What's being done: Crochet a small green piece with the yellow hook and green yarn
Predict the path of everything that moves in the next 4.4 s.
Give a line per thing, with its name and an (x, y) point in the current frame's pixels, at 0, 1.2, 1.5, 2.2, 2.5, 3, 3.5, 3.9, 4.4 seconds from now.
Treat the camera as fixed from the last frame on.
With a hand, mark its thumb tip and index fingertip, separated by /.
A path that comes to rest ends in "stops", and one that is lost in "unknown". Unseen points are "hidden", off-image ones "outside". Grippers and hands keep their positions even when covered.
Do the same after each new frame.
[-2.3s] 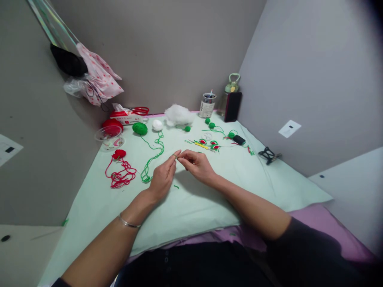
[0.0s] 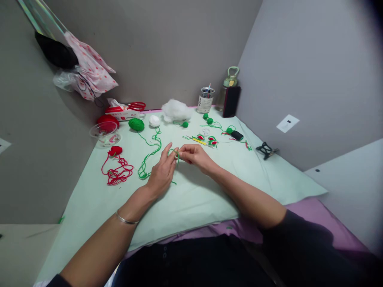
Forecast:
left hand: (176, 160)/(180, 149) (173, 160)/(180, 149) (173, 160)/(179, 147) (173, 160)/(179, 148) (173, 161)/(179, 149) (172, 161)/(178, 148) (168, 164)/(179, 147) stops

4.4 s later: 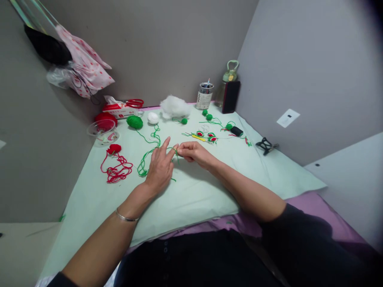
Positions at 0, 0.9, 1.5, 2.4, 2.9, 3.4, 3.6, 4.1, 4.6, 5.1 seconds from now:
needle with green yarn length: (176, 151) (172, 152) (172, 149) (171, 150) (109, 137) (106, 136) (110, 132) (149, 141) (139, 141) (175, 157)
loose green yarn strand: (145, 156) (145, 156) (145, 156) (156, 142) (160, 148) (154, 156) (152, 157) (157, 156) (162, 158) (159, 143)
orange thread snips: hidden hidden (181, 154) (181, 154) (182, 152) (182, 150) (176, 154) (169, 159) (172, 154) (180, 152)
left hand: (169, 161)/(180, 147) (172, 151)/(172, 150) (168, 153)/(166, 156) (171, 151)/(173, 150) (100, 127)/(100, 127) (91, 126)/(89, 124) (96, 120)/(93, 121) (141, 126)/(139, 130) (131, 126)/(127, 128) (178, 152)/(178, 154)
right hand: (177, 150)/(180, 154) (175, 153)/(174, 156) (183, 146)/(181, 149) (174, 151)/(170, 146) (173, 157)/(171, 161) (186, 151)/(182, 153) (177, 152)/(173, 155) (161, 164)/(159, 160) (168, 158)/(166, 155) (175, 145)/(171, 147)

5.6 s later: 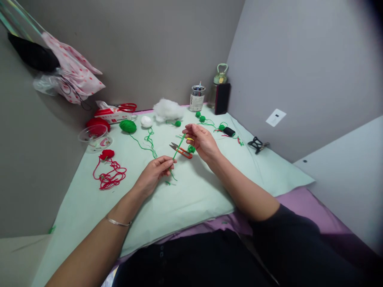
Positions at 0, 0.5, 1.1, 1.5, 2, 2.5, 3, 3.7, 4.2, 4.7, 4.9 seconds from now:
needle with green yarn length: (179, 147) (186, 151) (173, 160) (169, 164) (168, 163) (169, 160) (176, 160) (191, 158) (200, 150) stops
loose green yarn strand: (151, 147) (151, 147) (150, 147) (150, 148) (128, 151) stops
orange thread snips: (182, 151) (182, 151) (182, 151) (182, 151) (182, 151) (182, 151) (182, 151) (182, 151) (172, 157) (171, 157) (172, 163)
small green yarn clump: (191, 149) (191, 149) (191, 149) (191, 149) (191, 149) (191, 149) (191, 149) (184, 153) (164, 149) stops
left hand: (176, 161)/(177, 163) (184, 177)/(182, 177) (167, 155)/(169, 156) (170, 159)/(172, 160) (153, 153)/(153, 150) (152, 145)/(167, 145) (142, 142)/(167, 144) (153, 148)/(168, 152) (168, 156)/(173, 156) (171, 151)/(173, 150) (180, 148)/(183, 148)
right hand: (191, 122)/(187, 127) (195, 119)/(192, 125) (174, 144)/(168, 138) (172, 150)/(167, 145) (171, 151)/(165, 144) (174, 143)/(171, 138) (183, 133)/(180, 131) (185, 148)/(183, 150) (192, 132)/(194, 129) (195, 131)/(195, 133) (194, 136)/(194, 137)

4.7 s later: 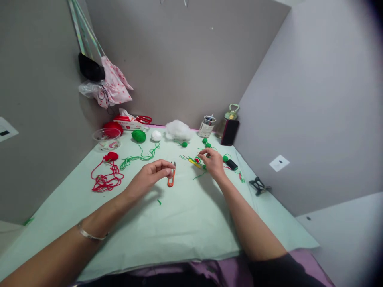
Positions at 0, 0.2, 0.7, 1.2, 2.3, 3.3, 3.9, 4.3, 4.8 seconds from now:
needle with green yarn length: (200, 175) (198, 176) (187, 176) (184, 179) (190, 178) (193, 184) (192, 185) (186, 185) (181, 184)
green-edged crochet piece: (197, 160) (199, 161) (179, 170) (174, 169) (177, 173) (177, 176) (178, 177) (176, 174) (174, 174)
left hand: (172, 170)/(175, 170) (182, 170)/(185, 171) (184, 174)/(181, 165) (177, 171)/(174, 163) (180, 176)/(180, 172) (179, 179)/(181, 177) (182, 180)/(182, 178) (181, 177)/(179, 175) (180, 176)/(176, 176)
right hand: (199, 156)/(198, 157) (197, 160)/(197, 161) (181, 170)/(184, 169) (179, 171)/(182, 170) (184, 167)/(183, 166) (187, 175)/(185, 177) (185, 176)/(185, 176) (183, 174)/(181, 172) (180, 176)/(174, 179)

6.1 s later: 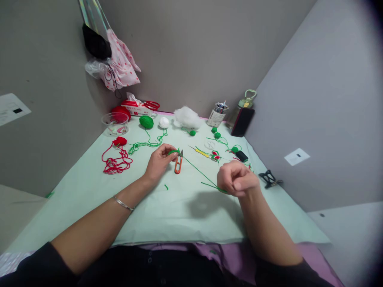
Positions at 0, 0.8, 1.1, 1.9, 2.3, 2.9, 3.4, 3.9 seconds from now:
needle with green yarn length: (205, 177) (188, 163) (186, 161) (186, 162) (187, 163) (189, 162) (195, 158) (195, 158)
green-edged crochet piece: (174, 151) (184, 157) (184, 158) (184, 158) (184, 159) (184, 157) (185, 159) (185, 160)
left hand: (179, 153)/(175, 152) (186, 160)/(182, 159) (186, 161)/(184, 160) (186, 161)/(181, 161) (188, 162)/(181, 160) (187, 159)/(185, 159) (189, 161)/(188, 160) (188, 162)/(189, 160)
right hand: (235, 187)/(232, 189) (189, 160)/(189, 160) (189, 160)/(187, 160) (190, 160)/(184, 158) (188, 161)/(188, 158) (191, 158)/(189, 153) (197, 153)/(194, 155) (198, 154)/(193, 156)

